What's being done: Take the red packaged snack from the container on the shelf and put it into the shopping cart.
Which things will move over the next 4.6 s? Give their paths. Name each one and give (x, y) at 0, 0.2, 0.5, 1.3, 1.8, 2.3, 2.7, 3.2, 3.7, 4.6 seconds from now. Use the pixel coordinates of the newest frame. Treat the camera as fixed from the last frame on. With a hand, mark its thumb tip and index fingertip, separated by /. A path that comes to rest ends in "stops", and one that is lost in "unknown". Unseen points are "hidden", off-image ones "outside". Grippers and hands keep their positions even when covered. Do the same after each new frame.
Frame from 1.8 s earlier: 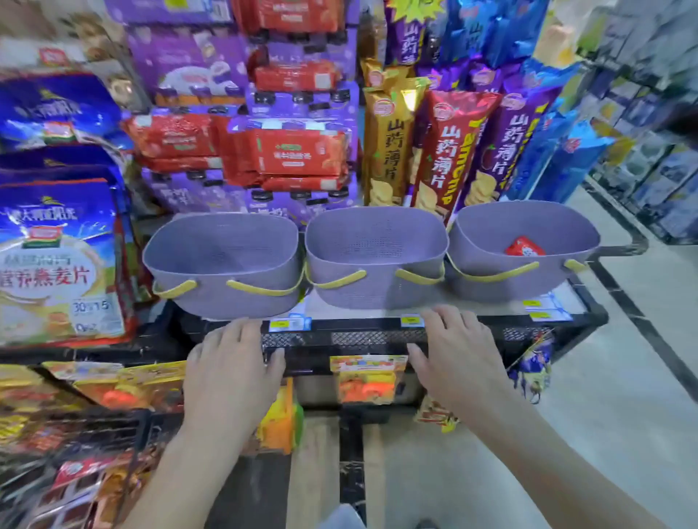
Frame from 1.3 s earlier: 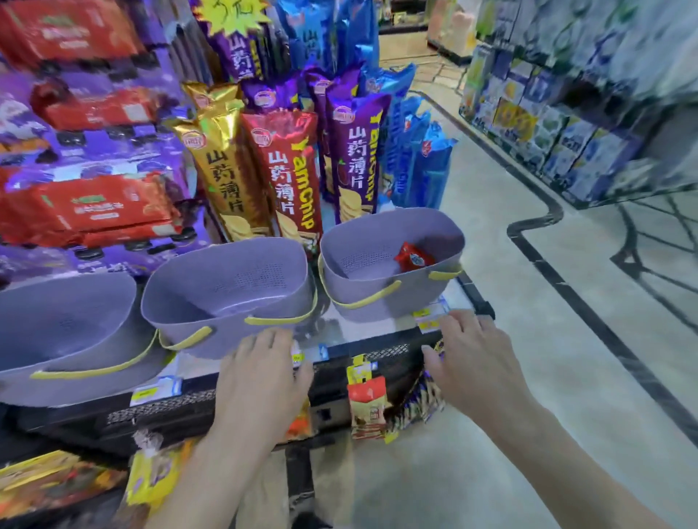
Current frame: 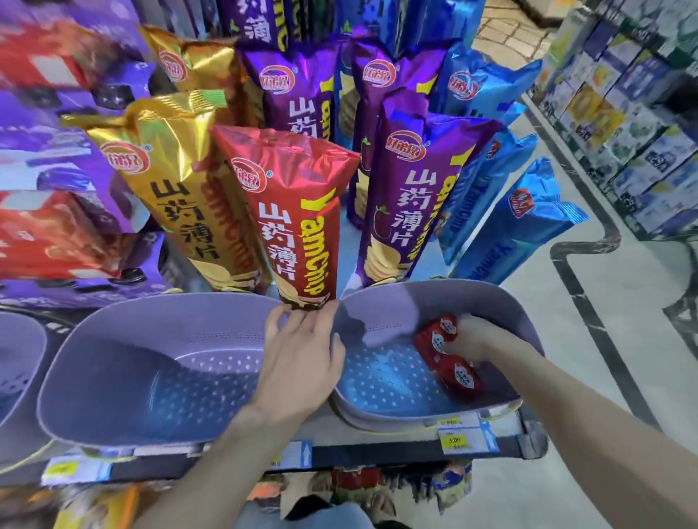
red snack packet: (438, 341) (433, 350) (434, 359) (382, 330) (348, 316) (335, 317) (163, 444) outside hidden outside
red snack packet: (461, 377) (461, 377) (461, 377) (461, 377) (438, 370) (429, 352) (355, 351) outside hidden outside
left hand: (331, 337)/(330, 308) (332, 333)/(331, 305) (333, 332)/(331, 304) (377, 313)/(373, 312) (344, 303)/(341, 295) (330, 306)/(329, 299) (151, 432)/(170, 427) outside unknown
right hand: (442, 346)/(453, 324) (443, 346)/(451, 329) (443, 332)/(450, 335) (397, 310)/(392, 314) (421, 367)/(427, 345) (419, 352)/(438, 342) (337, 323)/(331, 323) outside outside outside

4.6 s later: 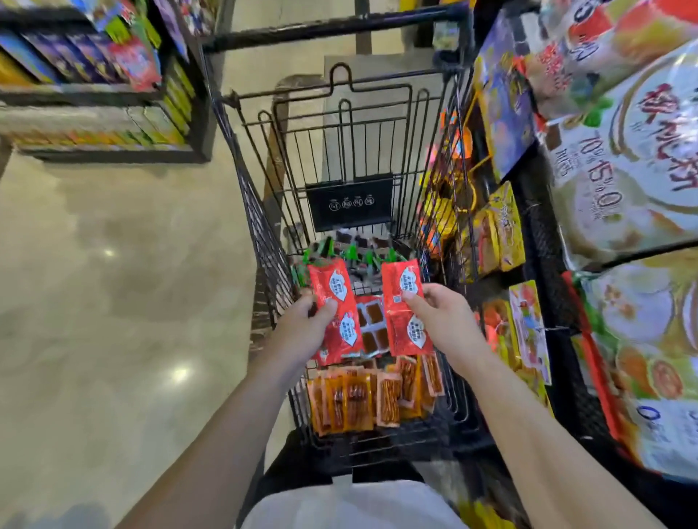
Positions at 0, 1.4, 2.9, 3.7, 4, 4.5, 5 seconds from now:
red snack packet: (336, 311) (346, 330) stops
red snack packet: (407, 308) (388, 322) stops
bunch of yellow-orange snack packets: (388, 398) (389, 401) (367, 386) (359, 379) (361, 380) (379, 383) (357, 386)
bunch of yellow-orange snack packets: hidden hidden (389, 375) (389, 375) (389, 375) (395, 379) (401, 382)
left hand: (332, 298)/(338, 301) (350, 363)/(342, 356) (369, 374)/(372, 371) (369, 373)/(365, 371) (369, 374)/(366, 371) (369, 373)/(371, 369) (369, 385)/(363, 374)
right hand: (406, 288)/(400, 295) (393, 387)/(391, 379) (405, 388)/(402, 382) (410, 375)/(432, 369) (427, 386)/(435, 375) (394, 390)/(384, 375) (406, 378)/(413, 371)

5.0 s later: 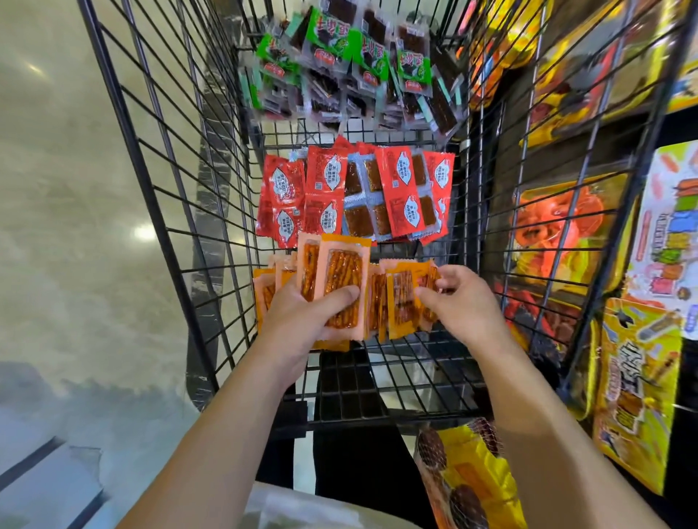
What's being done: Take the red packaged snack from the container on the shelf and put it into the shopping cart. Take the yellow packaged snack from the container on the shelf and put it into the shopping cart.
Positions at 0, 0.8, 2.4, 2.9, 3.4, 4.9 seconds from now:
bunch of yellow-orange snack packets: (334, 286) (340, 285) hidden hidden hidden outside
bunch of yellow-orange snack packets: (412, 294) (416, 291) hidden hidden hidden outside

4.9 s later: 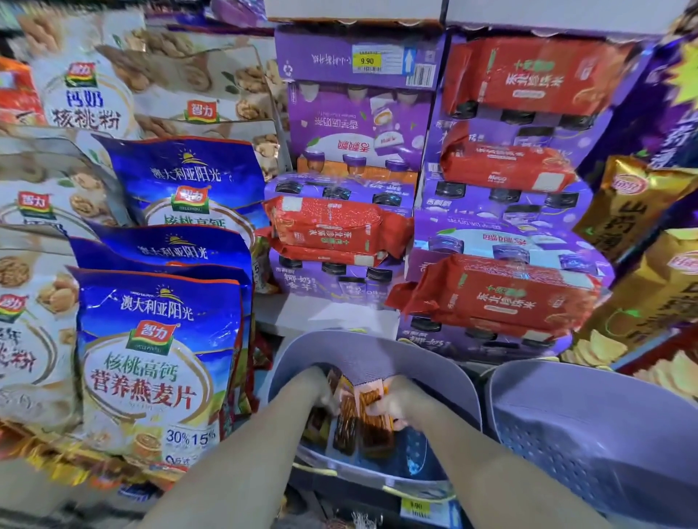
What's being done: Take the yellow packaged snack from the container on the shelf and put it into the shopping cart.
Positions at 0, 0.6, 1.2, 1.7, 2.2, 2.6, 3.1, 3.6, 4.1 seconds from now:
bunch of yellow-orange snack packets: (376, 414) (374, 435) (374, 435) (374, 435) hidden hidden hidden hidden hidden
left hand: (338, 404)/(315, 387) (343, 379)/(326, 348) (279, 473)/(232, 436) outside outside outside outside outside outside
right hand: (363, 414)/(380, 388) (382, 394)/(394, 363) (366, 426)/(366, 374) outside outside outside outside outside outside

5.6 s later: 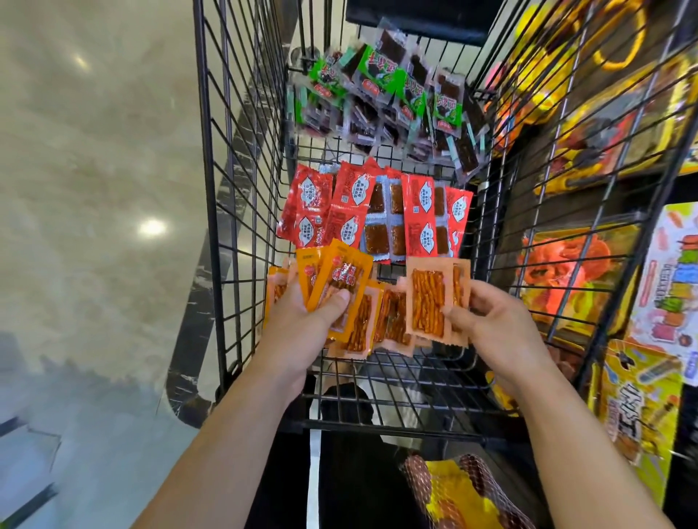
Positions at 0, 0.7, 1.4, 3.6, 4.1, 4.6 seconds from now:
bunch of yellow-orange snack packets: (335, 286) (342, 292) (317, 278) hidden hidden outside
bunch of yellow-orange snack packets: (396, 319) (396, 319) (411, 317) hidden hidden outside
left hand: (345, 284)/(340, 265) (367, 292)/(358, 272) (340, 276)/(333, 259) unknown
right hand: (444, 305)/(437, 284) (392, 293)/(399, 277) (411, 319)/(416, 318) unknown

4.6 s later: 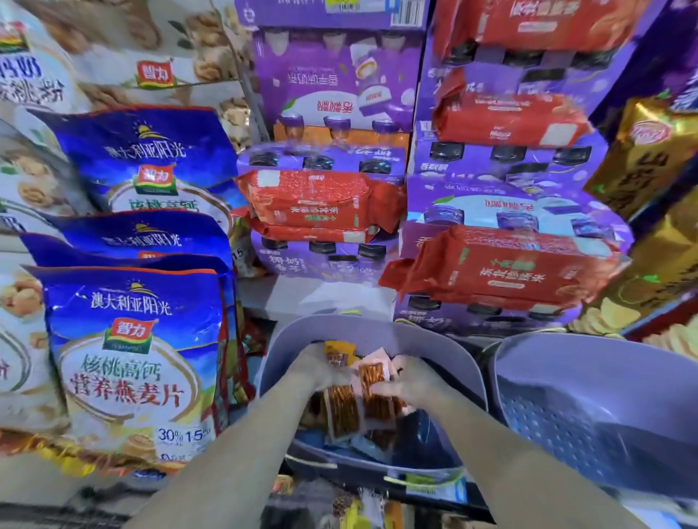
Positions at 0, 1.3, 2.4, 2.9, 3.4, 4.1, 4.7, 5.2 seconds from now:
bunch of yellow-orange snack packets: (339, 395) (327, 460) hidden hidden hidden hidden hidden hidden
bunch of yellow-orange snack packets: (377, 390) (377, 480) hidden hidden hidden hidden hidden hidden
left hand: (353, 374)/(334, 349) outside outside outside outside outside outside outside
right hand: (371, 393)/(390, 386) outside outside outside outside outside outside outside

